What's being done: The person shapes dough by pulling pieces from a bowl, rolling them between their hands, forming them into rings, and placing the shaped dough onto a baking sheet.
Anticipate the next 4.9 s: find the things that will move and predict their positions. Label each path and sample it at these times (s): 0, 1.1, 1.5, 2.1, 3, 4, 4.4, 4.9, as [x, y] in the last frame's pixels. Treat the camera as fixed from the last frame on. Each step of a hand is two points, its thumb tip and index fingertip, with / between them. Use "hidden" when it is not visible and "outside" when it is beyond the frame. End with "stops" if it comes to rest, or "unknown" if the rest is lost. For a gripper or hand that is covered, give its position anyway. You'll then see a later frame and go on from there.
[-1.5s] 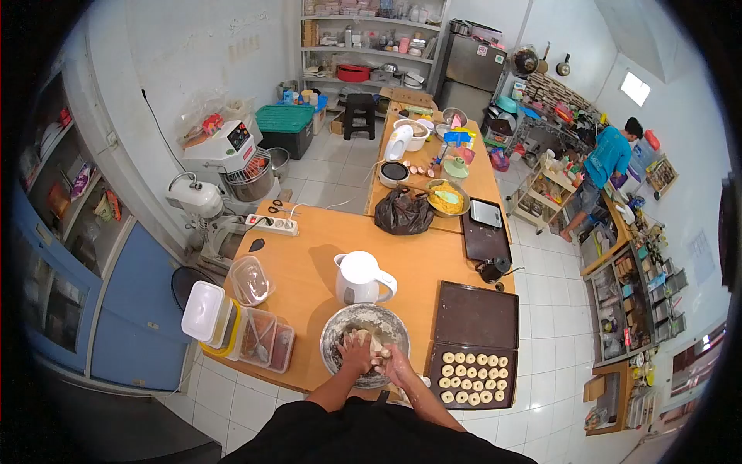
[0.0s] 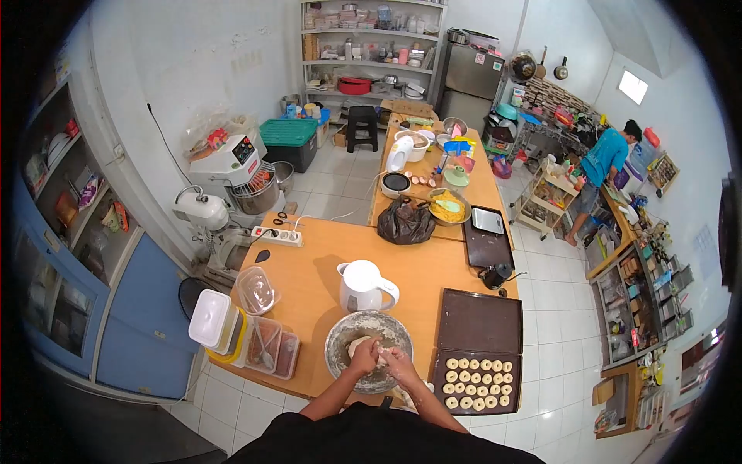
small dough piece: [381, 354] [375, 332] [384, 325] [376, 335] [378, 338] [380, 344] [373, 346] [358, 342]
left hand: [381, 345]/[378, 331] [360, 319]/[376, 312] [379, 324]/[385, 311] [380, 337]/[377, 326] [374, 336]/[378, 331] [379, 346]/[380, 338] [371, 347]/[371, 339] [358, 338]/[362, 334]
right hand: [383, 349]/[381, 353] [385, 351]/[387, 337] [388, 338]/[392, 325] [382, 345]/[384, 329] [381, 348]/[384, 330] [388, 349]/[387, 345] [380, 355]/[378, 352] [381, 344]/[378, 342]

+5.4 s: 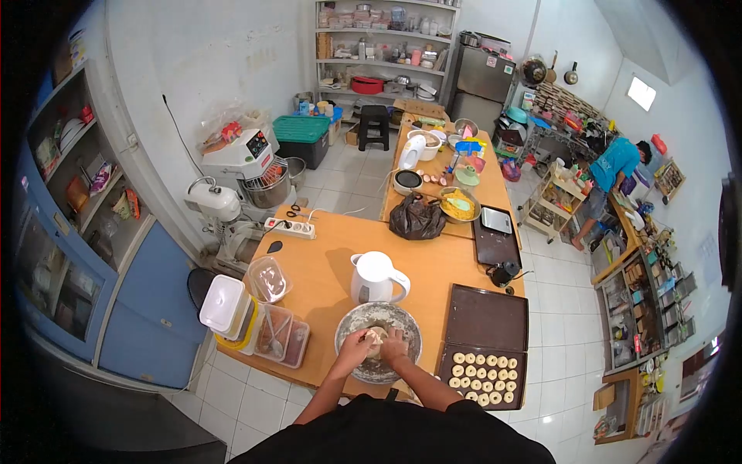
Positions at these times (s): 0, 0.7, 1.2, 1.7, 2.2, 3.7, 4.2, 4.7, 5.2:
small dough piece: [371, 335] [362, 339] [361, 341] [373, 358] [375, 342] hidden hidden hidden hidden
left hand: [371, 333]/[377, 331] [358, 327]/[365, 332] [356, 329]/[366, 339] [375, 342]/[378, 348] [379, 336]/[382, 328] [347, 327]/[371, 318] [348, 325]/[377, 321] [357, 328]/[370, 314] [360, 324]/[388, 320]
right hand: [384, 344]/[383, 338] [375, 347]/[383, 331] [383, 339]/[386, 337] [388, 329]/[384, 324] [380, 325]/[380, 315] [357, 338]/[368, 314] [366, 334]/[379, 314] [357, 341]/[364, 320] [373, 333]/[383, 312]

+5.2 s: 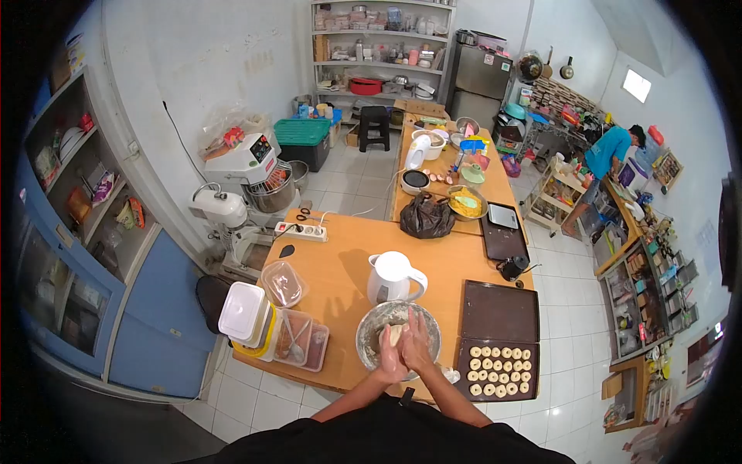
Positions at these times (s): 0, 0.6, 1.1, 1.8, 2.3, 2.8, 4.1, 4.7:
left hand: [384, 323]/[411, 318] [379, 320]/[407, 311] [377, 320]/[407, 317] [392, 328]/[416, 320] [379, 314]/[410, 314] [406, 333]/[406, 319] [380, 318]/[406, 308] [386, 315]/[411, 302]
right hand: [397, 331]/[406, 310] [397, 327]/[402, 308] [393, 337]/[397, 316] [402, 326]/[409, 308] [393, 336]/[400, 317] [387, 339]/[389, 318] [391, 334]/[400, 305] [398, 326]/[402, 296]

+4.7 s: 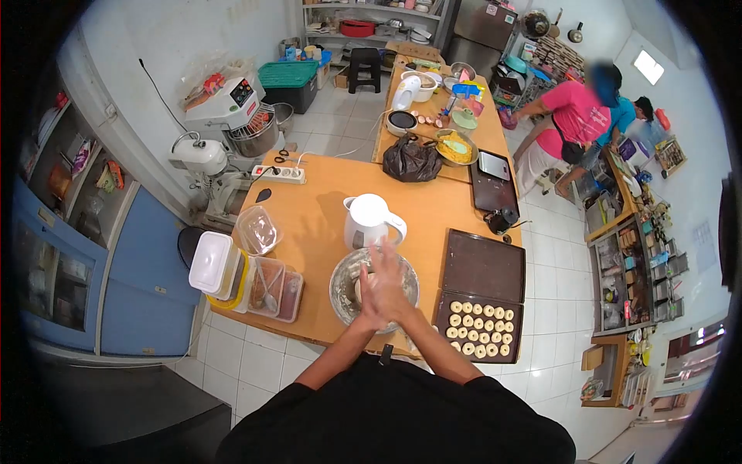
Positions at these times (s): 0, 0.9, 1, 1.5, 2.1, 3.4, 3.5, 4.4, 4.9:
left hand: [356, 264]/[385, 251] [339, 256]/[377, 243] [349, 256]/[389, 247] [354, 250]/[387, 245] [359, 258]/[395, 253] [337, 246]/[370, 238] [339, 249]/[372, 241] [356, 255]/[384, 252] [346, 249]/[375, 241]
right hand: [366, 278]/[374, 244] [364, 282]/[374, 249] [371, 271]/[382, 240] [365, 278]/[371, 248] [378, 265]/[387, 240] [365, 267]/[374, 244] [370, 264]/[378, 244] unknown

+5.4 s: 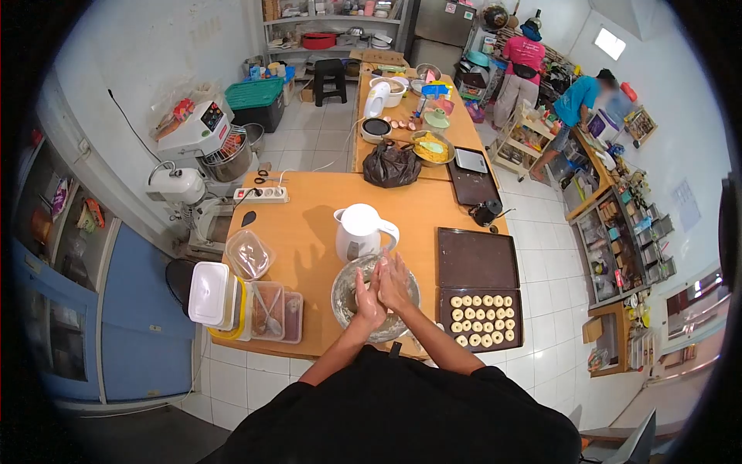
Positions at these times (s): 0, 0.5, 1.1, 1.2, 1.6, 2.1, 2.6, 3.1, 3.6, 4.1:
left hand: [356, 267]/[381, 256] [362, 269]/[382, 257] [359, 266]/[381, 254] [363, 266]/[383, 254] [366, 267]/[383, 254] [384, 297]/[372, 259] [338, 257]/[365, 242] [357, 264]/[382, 254] [361, 267]/[377, 251] [351, 260]/[369, 242]
right hand: [376, 267]/[381, 248] [379, 265]/[375, 248] [392, 253]/[382, 246] [391, 253]/[381, 242] [392, 252]/[386, 245] [368, 273]/[372, 246] [371, 272]/[376, 247] [384, 254]/[387, 235] [384, 251]/[380, 241] [386, 265]/[378, 245]

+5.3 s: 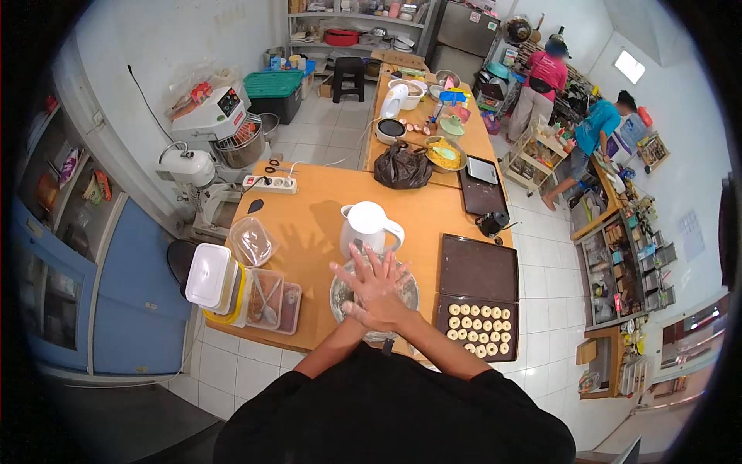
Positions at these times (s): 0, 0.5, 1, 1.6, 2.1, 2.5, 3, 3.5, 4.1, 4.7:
left hand: [346, 260]/[385, 244] [338, 258]/[370, 238] [365, 277]/[382, 231] [352, 272]/[359, 214] [358, 269]/[378, 223] [348, 243]/[374, 222] [338, 241]/[372, 227] [349, 254]/[384, 239] [340, 261]/[374, 246] [356, 260]/[392, 246]
right hand: [342, 301]/[338, 263] [355, 300]/[346, 266] [400, 242]/[416, 208] [393, 256]/[380, 223] [406, 237]/[390, 208] [366, 257]/[368, 221] [355, 279]/[356, 244] [374, 253]/[379, 229] [358, 279]/[357, 255] [366, 266]/[363, 244]

